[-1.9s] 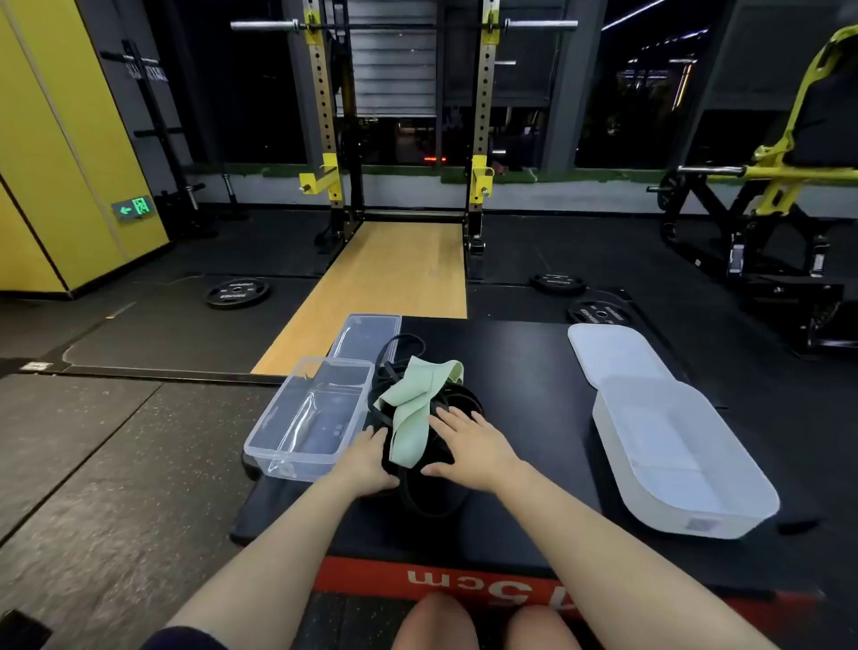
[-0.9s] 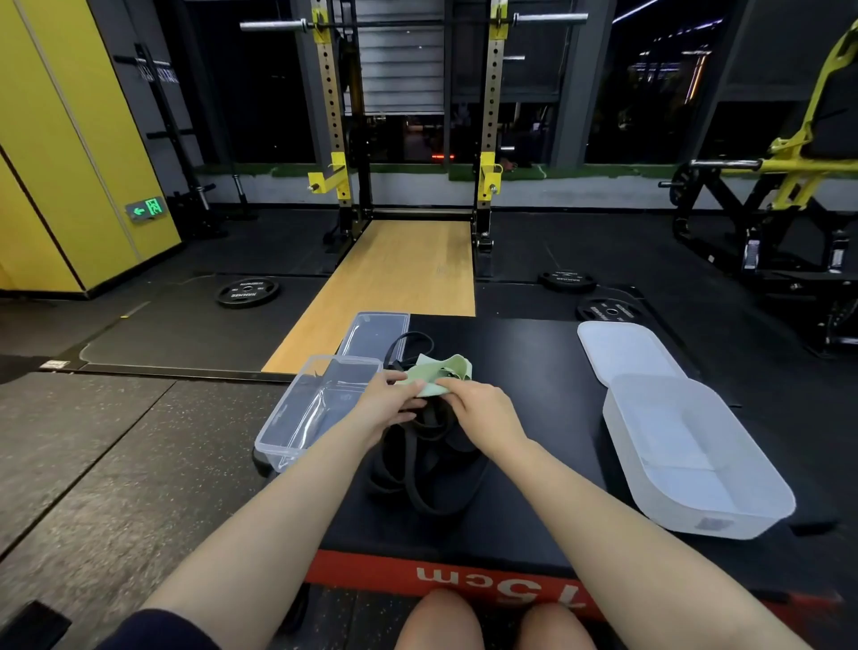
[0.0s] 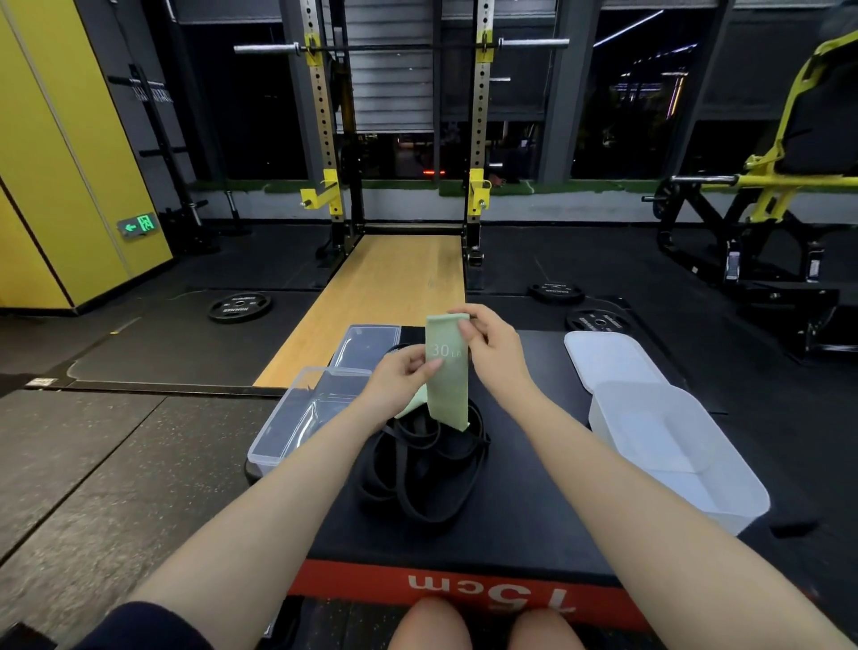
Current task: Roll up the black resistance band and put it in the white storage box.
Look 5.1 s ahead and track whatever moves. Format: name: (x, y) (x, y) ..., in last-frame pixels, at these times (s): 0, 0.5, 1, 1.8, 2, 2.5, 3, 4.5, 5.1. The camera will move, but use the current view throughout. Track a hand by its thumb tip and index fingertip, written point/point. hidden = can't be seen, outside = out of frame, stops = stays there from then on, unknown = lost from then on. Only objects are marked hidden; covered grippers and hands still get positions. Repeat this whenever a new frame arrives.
wide black resistance band: (418, 476) (418, 476) (418, 476) (400, 447) (406, 426) (392, 415) (405, 437) (420, 409) (422, 407)
light green loop band: (446, 371) (446, 394) (427, 397) (430, 404) (459, 447) stops
left hand: (439, 358)/(448, 356) (431, 317)/(436, 317) (405, 349)/(405, 356) (366, 430)/(369, 430) (381, 409)/(383, 406) (391, 380)/(391, 364) (423, 416)/(416, 395) (423, 358)/(441, 364) (380, 344)/(414, 373)
right hand: (462, 318)/(448, 310) (443, 342)/(441, 332) (431, 391)/(431, 391) (438, 408)/(449, 395) (426, 404)/(430, 396) (411, 399)/(415, 413) (397, 402)/(399, 407) (439, 348)/(423, 379) (414, 346)/(407, 338)

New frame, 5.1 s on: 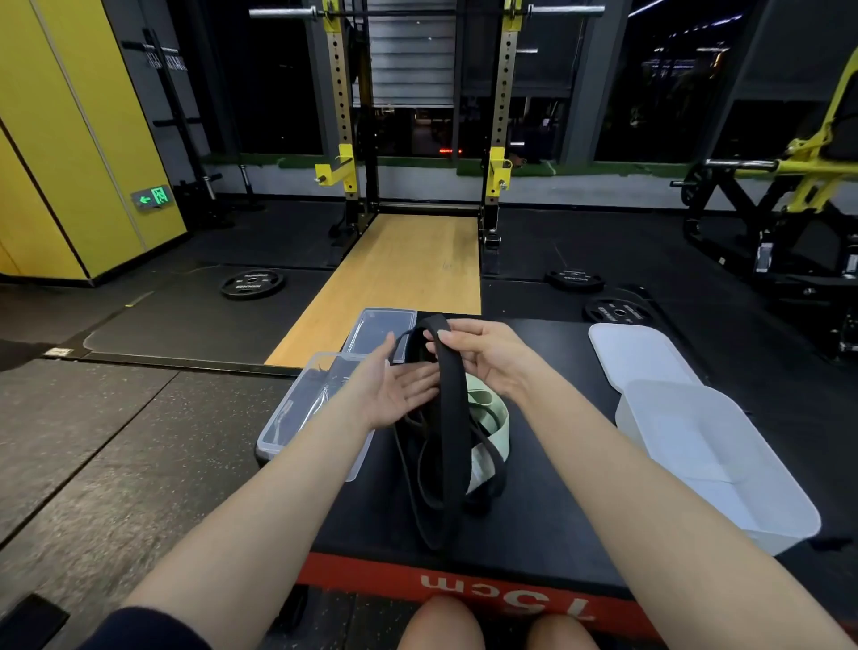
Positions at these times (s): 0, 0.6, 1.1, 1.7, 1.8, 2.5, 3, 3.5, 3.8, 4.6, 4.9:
wide black resistance band: (453, 415) (457, 428) (476, 452) (490, 437) (483, 444) (480, 450) (503, 442) (513, 424) (515, 421) (539, 385) (551, 379)
left hand: (400, 334)/(435, 366) (449, 340)/(447, 335) (480, 406)/(489, 404) (425, 319)/(436, 332) (441, 330)/(446, 336) (487, 403)/(499, 413) (479, 345)/(490, 361) (521, 362)/(513, 344) (537, 386)/(537, 369) (545, 359)/(556, 365) (557, 351)/(560, 351)
right hand: (438, 338)/(429, 329) (467, 339)/(447, 375) (444, 354)/(436, 359) (456, 386)/(441, 370) (457, 408)/(442, 392) (481, 350)/(465, 357) (490, 393)/(474, 404) (543, 339)/(498, 377) (547, 328)/(529, 339) (547, 328)/(538, 323) (552, 313)/(546, 302)

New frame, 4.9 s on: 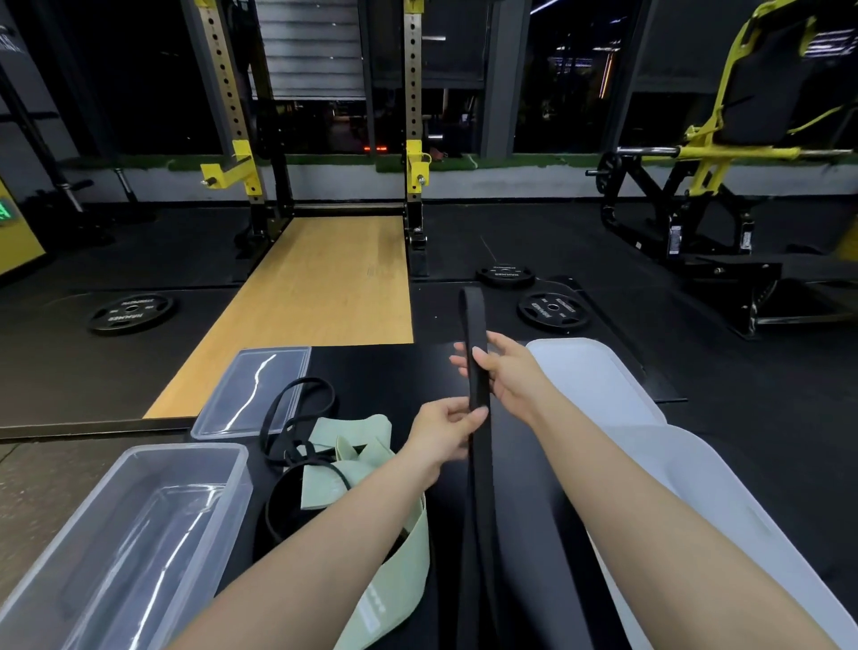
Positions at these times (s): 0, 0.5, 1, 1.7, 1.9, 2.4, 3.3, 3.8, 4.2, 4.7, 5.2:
wide black resistance band: (480, 449) (473, 442) (470, 435) (462, 424) (459, 426) stops
left hand: (483, 410)/(488, 407) (480, 420)/(473, 413) (467, 403)/(469, 397) (459, 371)/(454, 367) (452, 353)/(449, 350) (447, 352)/(442, 357) (456, 369)/(453, 368) (461, 353)/(454, 359) (460, 397)/(456, 402) (460, 375)/(455, 376) (447, 361)/(445, 373)
right hand: (473, 353)/(464, 336) (460, 373)/(456, 365) (458, 363)/(454, 364) (457, 347)/(451, 355) (457, 358)/(451, 368) (450, 372)/(447, 376) (459, 349)/(457, 363) (456, 384)/(461, 380) (454, 364)/(462, 361) (457, 361)/(457, 378) (447, 384)/(445, 390)

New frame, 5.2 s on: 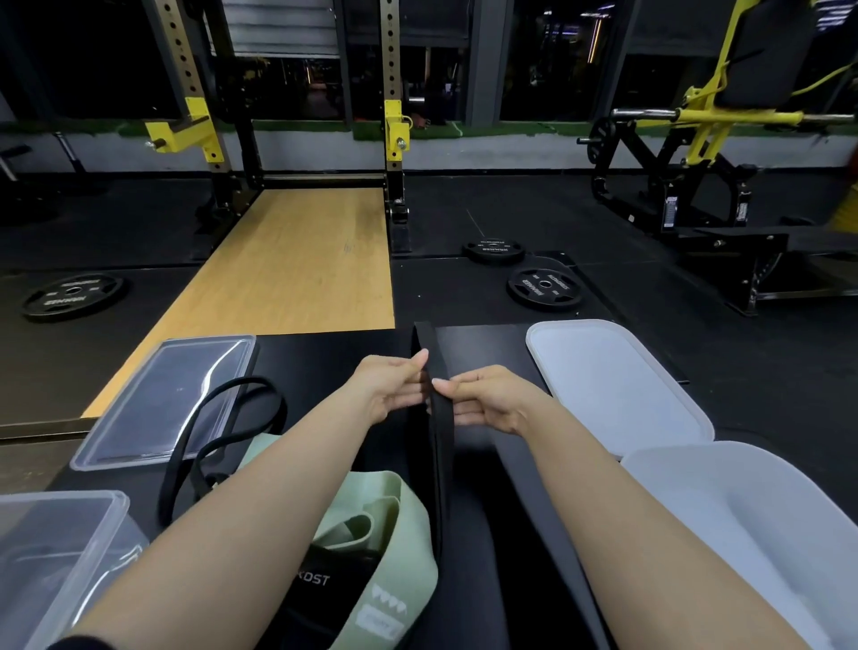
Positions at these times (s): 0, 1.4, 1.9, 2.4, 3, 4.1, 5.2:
wide black resistance band: (440, 442) (430, 523) (458, 544) (454, 543) (450, 504) (437, 459) (415, 470)
light green loop band: (399, 556) (383, 588) (294, 571) (252, 509) (356, 520) stops
left hand: (430, 355)/(427, 370) (420, 562)/(420, 509) (329, 504)/(356, 499) (419, 490)/(401, 476) (433, 411)/(431, 446) (416, 348)/(430, 367) (403, 387)/(411, 375)
right hand: (430, 387)/(428, 394) (436, 478)/(434, 455) (453, 492)/(445, 487) (448, 489)/(452, 487) (452, 440)/(448, 423) (441, 367)/(442, 363) (416, 391)/(425, 378)

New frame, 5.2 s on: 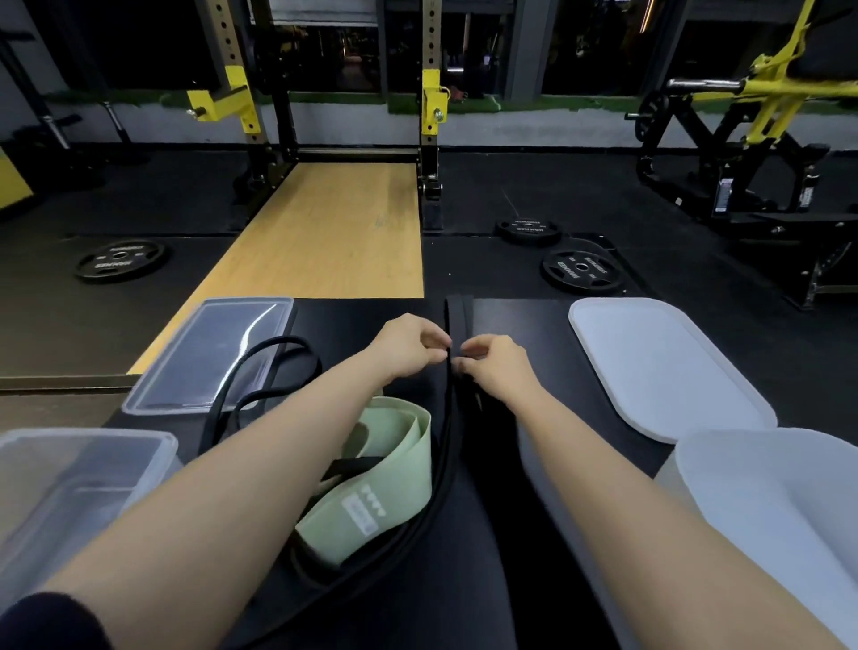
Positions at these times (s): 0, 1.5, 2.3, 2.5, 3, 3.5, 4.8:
wide black resistance band: (453, 436) (418, 628) outside outside hidden hidden hidden
light green loop band: (379, 482) (330, 456) (314, 440) (328, 447) (331, 457) (303, 461) (329, 435)
light green loop band: hidden (270, 466) (257, 446) (260, 445) (270, 486) (247, 503) (276, 469)
thin black resistance band: (255, 389) (255, 389) (296, 492) (299, 499) (276, 520) (241, 482) (245, 420)
left hand: (441, 354)/(450, 343) (402, 527)/(382, 477) (302, 467)/(324, 438) (336, 486)/(340, 439) (211, 525)/(240, 441) (197, 607)/(185, 494) (267, 520)/(277, 492)
right hand: (454, 360)/(462, 347) (425, 484)/(452, 500) (493, 502)/(481, 512) (494, 516)/(487, 521) (353, 568)/(374, 475) (335, 585)/(333, 524) (314, 409)/(336, 367)

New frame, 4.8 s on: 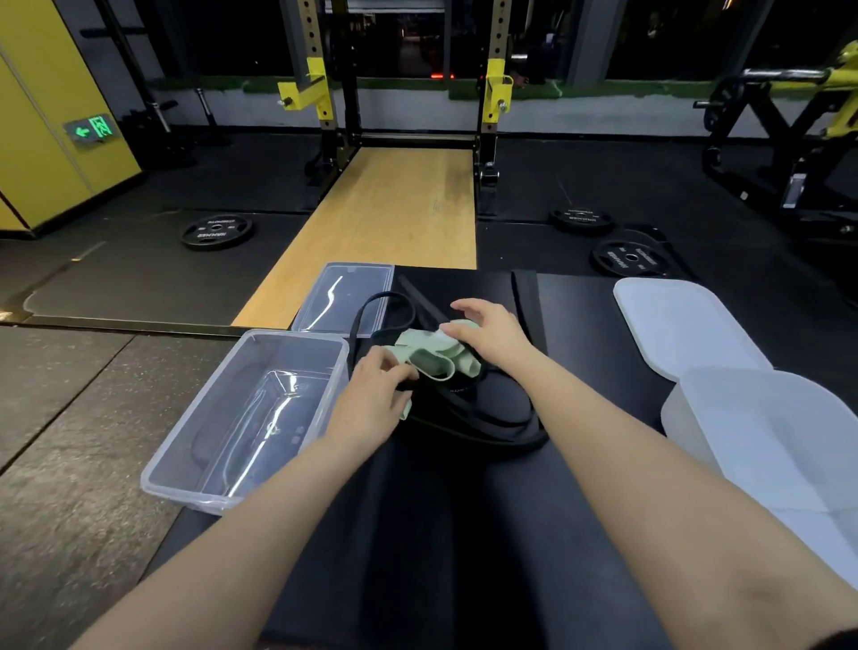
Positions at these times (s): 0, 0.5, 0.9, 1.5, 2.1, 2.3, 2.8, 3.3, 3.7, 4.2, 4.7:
wide black resistance band: (536, 409) (536, 409) (554, 410) (557, 460) (586, 446) (581, 448) (588, 451) (580, 493) (569, 496) (558, 488) (554, 454)
light green loop band: (440, 351) (468, 343) (466, 348) (468, 355) (474, 359) stops
light green loop band: (418, 359) (430, 344) (417, 344) (424, 358) (406, 360) stops
thin black resistance band: (389, 335) (407, 328) (425, 337) (435, 351) (439, 370) stops
left hand: (408, 392)/(412, 378) (430, 363)/(436, 358) (392, 345)/(398, 342) (393, 386)/(414, 357) (530, 475)/(536, 454) (548, 470)/(548, 449) (578, 460)/(572, 445) (574, 497)/(557, 482) (566, 528)/(544, 500) (561, 515)/(543, 493) (531, 347)/(539, 343)
right hand: (440, 327)/(449, 305) (495, 382)/(509, 392) (464, 437)/(456, 409) (512, 483)/(489, 468) (584, 432)/(578, 435) (572, 419)/(556, 434) (573, 407)/(556, 416) (571, 473)/(569, 469) (561, 506)/(567, 486) (565, 493)/(578, 492) (588, 378)/(579, 383)

